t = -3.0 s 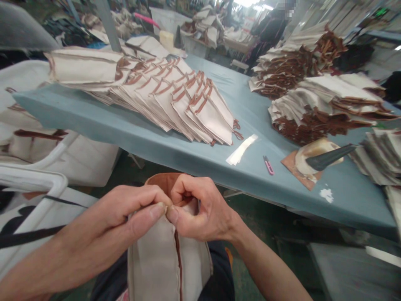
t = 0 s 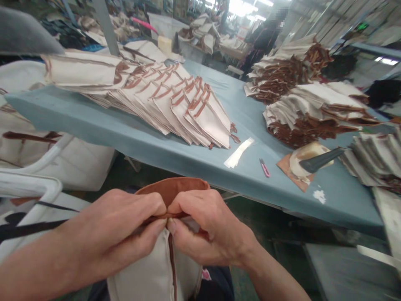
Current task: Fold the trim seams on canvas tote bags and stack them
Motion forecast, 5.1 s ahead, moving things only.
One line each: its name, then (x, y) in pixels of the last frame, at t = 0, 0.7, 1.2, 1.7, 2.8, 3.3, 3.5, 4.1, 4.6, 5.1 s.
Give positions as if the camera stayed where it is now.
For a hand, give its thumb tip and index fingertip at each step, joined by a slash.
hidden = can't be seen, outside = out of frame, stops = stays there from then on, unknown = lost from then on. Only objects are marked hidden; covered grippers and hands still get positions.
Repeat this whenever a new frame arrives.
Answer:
cream canvas tote bag with brown trim: (160, 266) (175, 259) (181, 241) (179, 242) (167, 257) (171, 254) (178, 243) (170, 232) (166, 240) (160, 254)
left hand: (160, 220)/(145, 240) (165, 234)/(150, 247) (175, 227)/(153, 240) (175, 211)/(162, 231) (173, 212)/(147, 231) (178, 205)/(154, 221) (161, 180)/(147, 208) (172, 211)/(154, 219) (175, 212)/(160, 223) (173, 218)/(153, 234)
right hand: (172, 226)/(177, 235) (176, 248)/(188, 242) (196, 226)/(201, 239) (161, 222)/(202, 221) (165, 228)/(187, 227) (163, 229)/(193, 225) (201, 205)/(211, 216) (182, 182)/(181, 192) (178, 206)/(182, 203) (164, 231)/(185, 220)

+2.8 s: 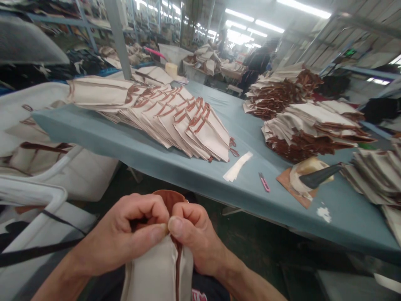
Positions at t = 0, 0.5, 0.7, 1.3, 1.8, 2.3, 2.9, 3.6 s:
cream canvas tote bag with brown trim: (160, 266) (164, 263) (171, 253) (165, 244) (161, 251) (154, 264) (150, 274) (159, 267)
left hand: (169, 223)/(144, 241) (173, 216)/(151, 231) (159, 192)/(145, 218) (167, 222)/(151, 229) (171, 223)/(156, 234) (169, 229)/(149, 245) (165, 233)/(152, 244) (168, 219)/(150, 245)
right hand: (159, 235)/(181, 239) (158, 237)/(186, 237) (193, 216)/(204, 229) (180, 194)/(179, 204) (173, 218)/(178, 215) (159, 239)/(180, 231) (162, 227)/(173, 228) (168, 222)/(178, 229)

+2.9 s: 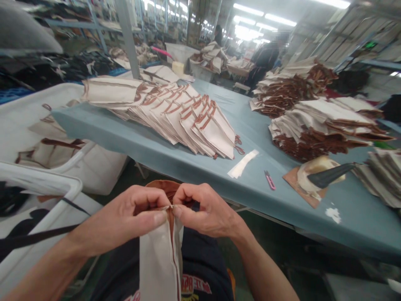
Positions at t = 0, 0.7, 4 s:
cream canvas tote bag with brown trim: (160, 251) (168, 245) (167, 249)
left hand: (173, 217)/(161, 227) (176, 204)/(160, 226) (159, 226)/(160, 224)
right hand: (171, 212)/(180, 214) (176, 208)/(185, 215) (161, 233)/(184, 231)

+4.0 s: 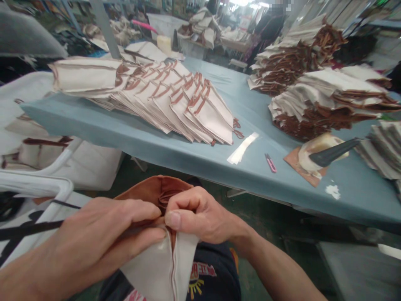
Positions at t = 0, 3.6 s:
cream canvas tote bag with brown trim: (162, 255) (183, 170)
left hand: (151, 229)/(154, 224) (188, 140)/(193, 135)
right hand: (148, 245)/(180, 231) (211, 110)/(214, 109)

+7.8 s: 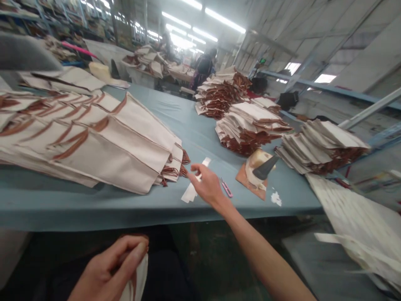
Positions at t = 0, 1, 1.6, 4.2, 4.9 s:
cream canvas tote bag with brown trim: (138, 278) (161, 259) (166, 257) outside outside
white tape strip: hidden (201, 176) (207, 171) outside outside
left hand: (144, 238)/(146, 236) (185, 201)/(183, 204) (191, 200)/(190, 196) (23, 300)/(66, 280) outside
right hand: (189, 172)/(189, 167) (195, 192)/(194, 199) (220, 160)/(218, 165) (154, 246)/(128, 278) outside

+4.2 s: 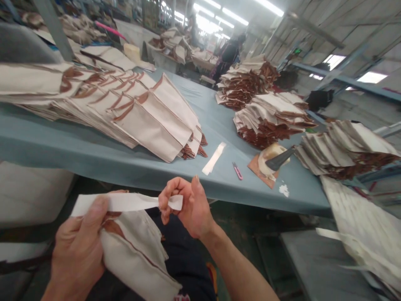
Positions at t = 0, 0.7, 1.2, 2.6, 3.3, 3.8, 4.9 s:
cream canvas tote bag with brown trim: (138, 255) (135, 275) (134, 272) (113, 257) (120, 256) (124, 253) (117, 279)
white tape strip: (128, 202) (146, 220) (144, 206) (132, 247) (135, 237) (142, 237) (130, 279)
left hand: (109, 194)/(123, 198) (160, 232)/(172, 243) (136, 224)/(137, 247) (120, 233)/(120, 261) (122, 228)/(131, 251) (124, 238)/(133, 250) (96, 245)/(105, 258)
right hand: (195, 171)/(170, 196) (126, 223)/(127, 233) (137, 199)/(136, 218) (124, 240)/(133, 249) (128, 233)/(138, 240) (126, 232)/(139, 237) (145, 220)/(147, 218)

